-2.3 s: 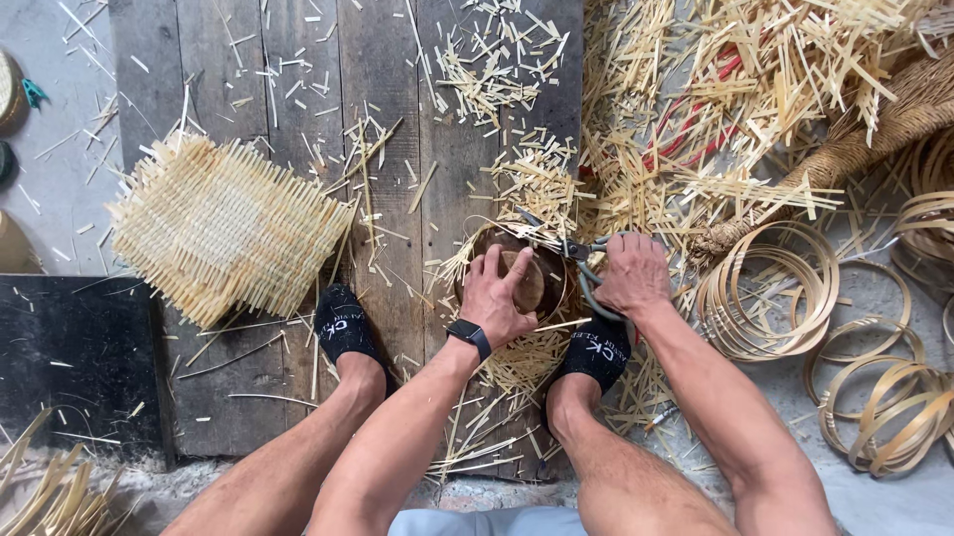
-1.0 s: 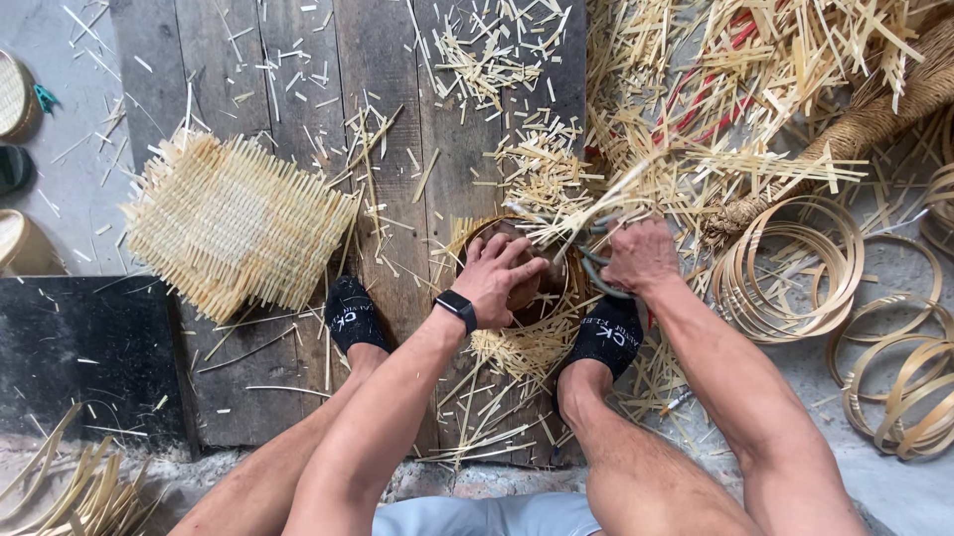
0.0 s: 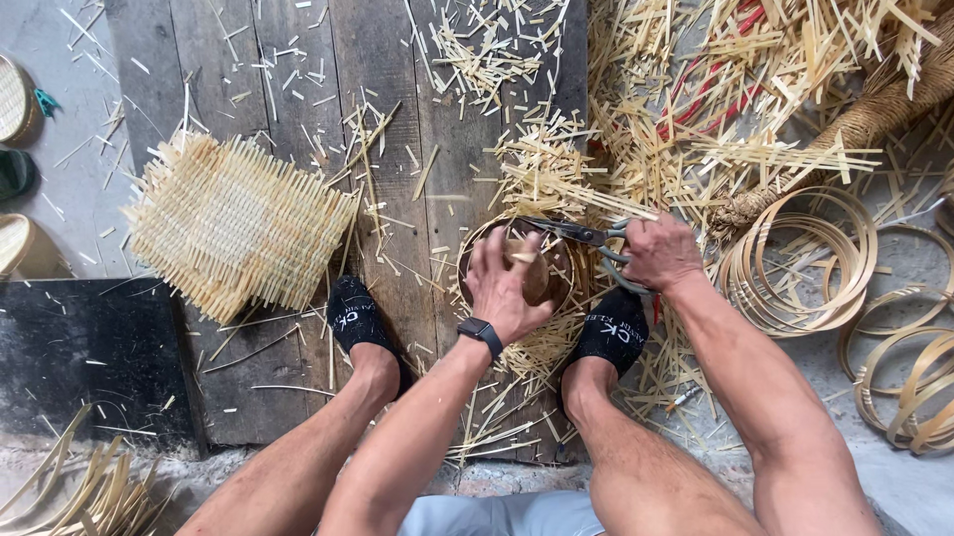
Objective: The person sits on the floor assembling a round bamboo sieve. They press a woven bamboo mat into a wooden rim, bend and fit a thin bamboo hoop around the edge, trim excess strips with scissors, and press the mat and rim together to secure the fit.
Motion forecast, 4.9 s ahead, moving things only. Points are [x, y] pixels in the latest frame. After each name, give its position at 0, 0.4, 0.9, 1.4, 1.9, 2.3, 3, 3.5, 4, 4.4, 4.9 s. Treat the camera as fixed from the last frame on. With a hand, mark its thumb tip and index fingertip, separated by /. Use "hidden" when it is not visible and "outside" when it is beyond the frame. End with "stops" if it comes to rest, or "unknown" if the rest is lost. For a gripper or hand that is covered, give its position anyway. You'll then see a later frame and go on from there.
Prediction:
large metal scissors: [593, 238] [590, 238] [588, 241] [677, 190] [682, 198] stops
round dark wooden mold: [522, 271] [523, 275] [521, 282] [527, 277] [535, 286] [529, 280] [521, 253] [534, 258] [529, 268] [615, 284] [585, 268]
round woven bamboo sieve: [517, 272] [515, 275] [510, 279] [526, 268] [543, 273] [539, 272] [518, 257] [492, 245] [470, 266] [433, 230] outside
left hand: [543, 309]/[541, 239] [531, 317]/[551, 254] [504, 327]/[554, 287] [508, 232]/[482, 215] [525, 222]/[516, 222] [482, 239]/[475, 242] [495, 289]/[499, 289] [487, 289]/[484, 270] [456, 232]/[472, 237] [426, 273]/[431, 273] [558, 233]/[556, 244]
right hand: [627, 242]/[641, 241] [624, 242]/[634, 235] [629, 237]/[635, 239] [654, 241]/[677, 222] [578, 263]/[584, 260] [583, 268]/[599, 259] [565, 286]/[562, 289] [558, 271]/[568, 253] [541, 297]/[548, 258] [656, 317]/[623, 273] [633, 279]/[597, 249]

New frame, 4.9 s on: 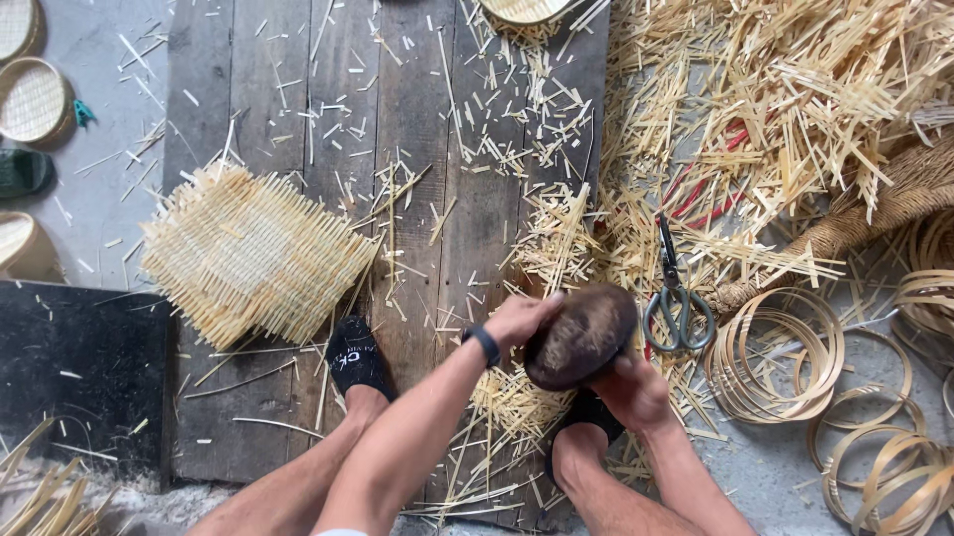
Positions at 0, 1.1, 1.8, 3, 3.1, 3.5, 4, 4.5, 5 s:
woven bamboo mat: [259, 256] [497, 297] [495, 305] [504, 301] stops
thin bamboo hoop: hidden hidden hidden [629, 505] [597, 497] [585, 487] [531, 333] [525, 335] [515, 303]
left hand: [557, 301]/[552, 311] [485, 367]/[519, 342] [443, 307]/[430, 293] [564, 368]/[572, 388] [531, 322]/[540, 387] [500, 315]/[503, 385] [428, 266]/[453, 281] [451, 256]/[446, 289] [440, 267]/[452, 273]
right hand: [628, 356]/[595, 322] [580, 311]/[567, 305] [576, 323]/[588, 312] [608, 411]/[625, 398] [557, 422]/[579, 415] [525, 408]/[546, 406] [651, 286]/[611, 292] [618, 282]/[596, 317] [593, 293]/[588, 292]

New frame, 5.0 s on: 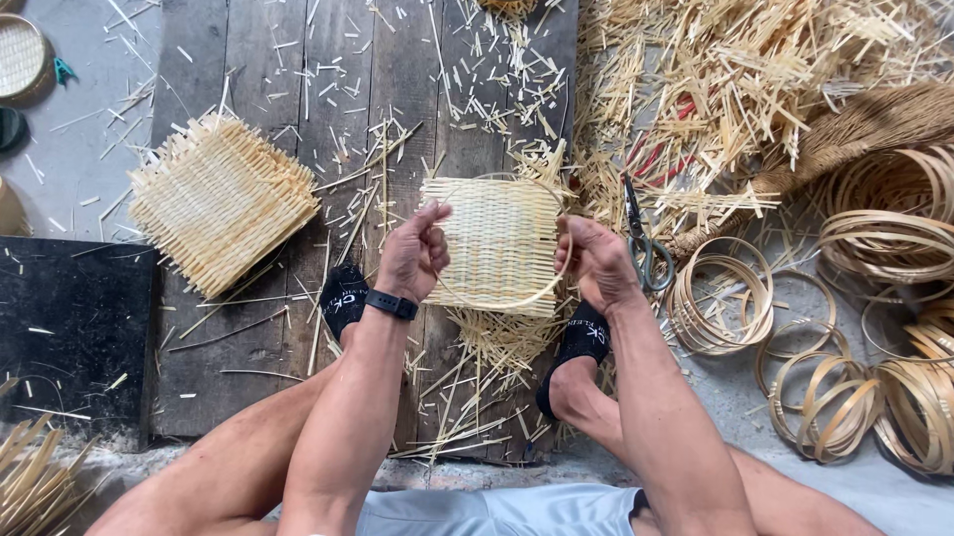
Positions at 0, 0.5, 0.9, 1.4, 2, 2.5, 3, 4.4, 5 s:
large metal scissors: [638, 235] [638, 235] [638, 235] [638, 235] [638, 235] [638, 235] [638, 235] [627, 241] [585, 302]
round dark wooden mold: hidden hidden hidden hidden hidden [588, 315] [588, 315] [494, 250] [505, 254]
thin bamboo hoop: [501, 243] [491, 257] [487, 257] [490, 257] [491, 255] [501, 257] [500, 257] hidden hidden
left hand: [432, 211]/[443, 219] [440, 253]/[437, 244] [436, 249]/[435, 242] [441, 248]/[440, 240] [443, 247]/[436, 238] [489, 213]/[493, 211] [491, 213]/[493, 213] [517, 289]/[490, 226] [534, 283]/[487, 229]
right hand: [570, 230]/[565, 232] [542, 253]/[545, 241] [538, 253]/[541, 243] [541, 251]/[545, 246] [542, 244]/[546, 238] [463, 314]/[468, 254] [474, 293]/[476, 255] [624, 285]/[646, 262] [578, 319]/[602, 306]

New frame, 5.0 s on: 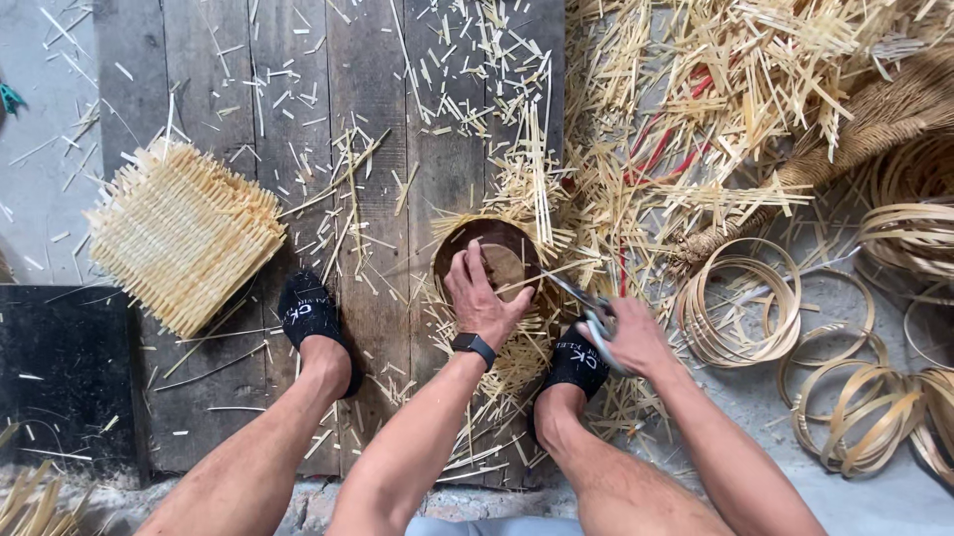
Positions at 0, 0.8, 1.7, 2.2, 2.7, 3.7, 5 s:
large metal scissors: [589, 305] [566, 265] [563, 264] [573, 267] [569, 264] [551, 263] [575, 282]
round dark wooden mold: [492, 268] [506, 281] [497, 289] [498, 286] [497, 285] [499, 292] [500, 292]
woven bamboo mat: [489, 268] [500, 280] [492, 287] [494, 286] [494, 285] [495, 292] [499, 293]
left hand: [529, 294]/[472, 239] [515, 320]/[510, 247] [487, 338]/[525, 267] [495, 331]/[507, 259] [516, 318]/[497, 250] [509, 328]/[507, 257] [528, 299]/[468, 269]
right hand: [580, 328]/[607, 309] [586, 282]/[617, 268] [592, 271]/[604, 268] [598, 274]/[609, 272] [600, 275]/[611, 268] [581, 296]/[597, 261] [584, 303]/[609, 283]

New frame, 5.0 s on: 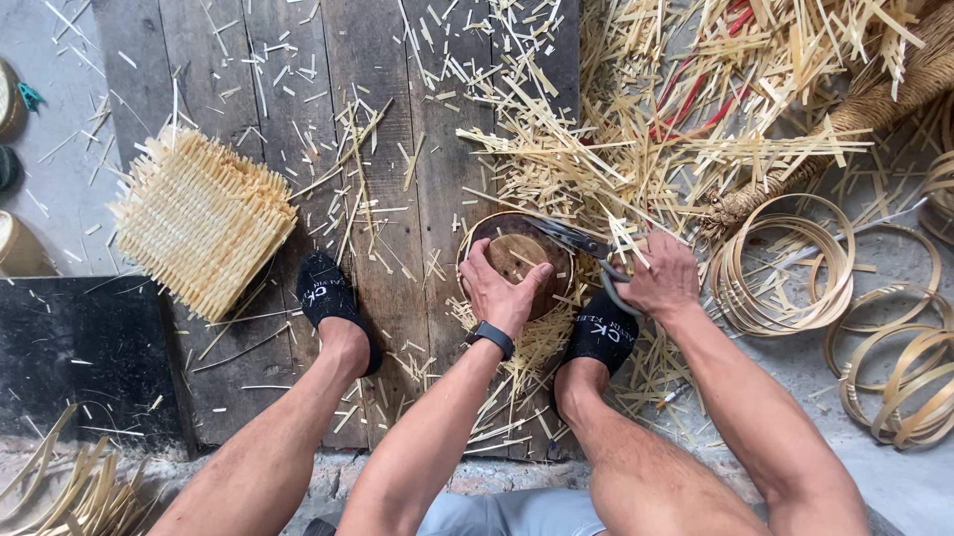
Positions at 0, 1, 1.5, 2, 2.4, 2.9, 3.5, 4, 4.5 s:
large metal scissors: [599, 249] [655, 202] stops
round dark wooden mold: [517, 264] [533, 274] [529, 270] [525, 255] [538, 256] [565, 270] [620, 282] [496, 227] [496, 226]
woven bamboo mat: [516, 265] [536, 270] [529, 272] [523, 258] [519, 247] [461, 236] outside stops
thin bamboo hoop: [516, 265] [536, 270] [529, 272] [523, 258] [519, 247] [461, 236] outside stops
woven bamboo mat: [203, 222] [203, 222] [203, 222] [203, 222] [203, 222] [203, 222] [203, 222] [203, 222] [199, 203]
left hand: [548, 269]/[484, 241] [521, 215]/[508, 209] [481, 261]/[472, 259] [499, 286]/[501, 287] [508, 288]/[491, 253] [394, 205]/[413, 207] [368, 90]/[372, 88] [444, 228]/[440, 211] [271, 253]/[240, 232]
right hand: [610, 271]/[637, 249] [577, 259]/[582, 256] [581, 266]/[584, 265] [567, 280]/[563, 284] [532, 273]/[562, 248] [604, 287]/[582, 244] [661, 298]/[633, 283] [551, 242]/[541, 236] [588, 272]/[581, 266]

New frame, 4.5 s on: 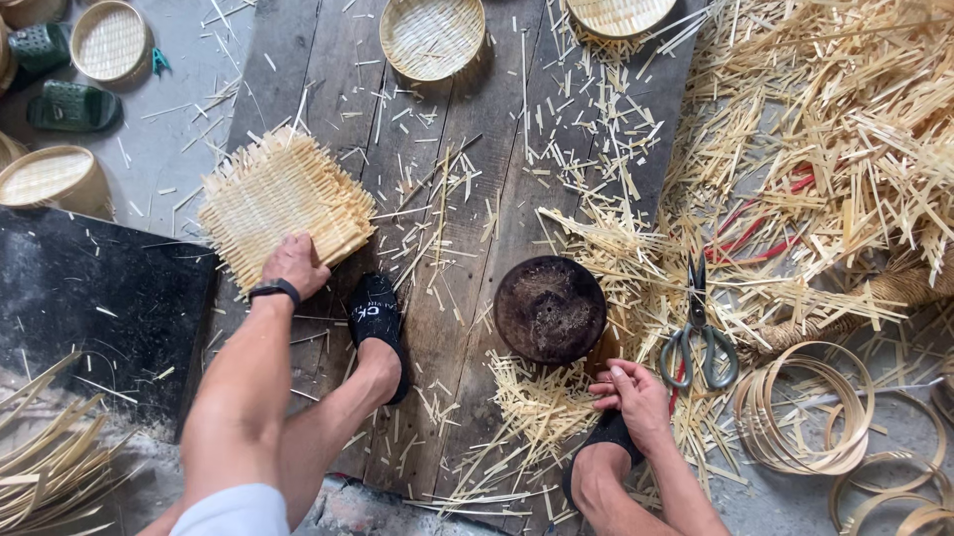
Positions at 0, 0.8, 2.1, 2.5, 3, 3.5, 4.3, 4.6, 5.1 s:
woven bamboo mat: [286, 208] [310, 212] [558, 317] stops
thin bamboo hoop: hidden hidden hidden hidden [812, 419] [763, 374] [643, 476] [600, 362] [575, 352]
left hand: [326, 268]/[305, 242] [348, 298]/[329, 265] [521, 393]/[538, 358] [495, 300]/[482, 287] [456, 292]/[429, 269] [614, 345]/[630, 318] [601, 281]/[576, 359] [557, 261]/[572, 294] [532, 259]/[509, 285]
right hand: [616, 369]/[609, 362] [621, 358]/[611, 351] [602, 327]/[608, 320] [593, 333]/[604, 322] [759, 406]/[787, 408] [785, 396]/[791, 384] [615, 377]/[606, 367] [658, 285]/[652, 273] [654, 295]/[629, 322]

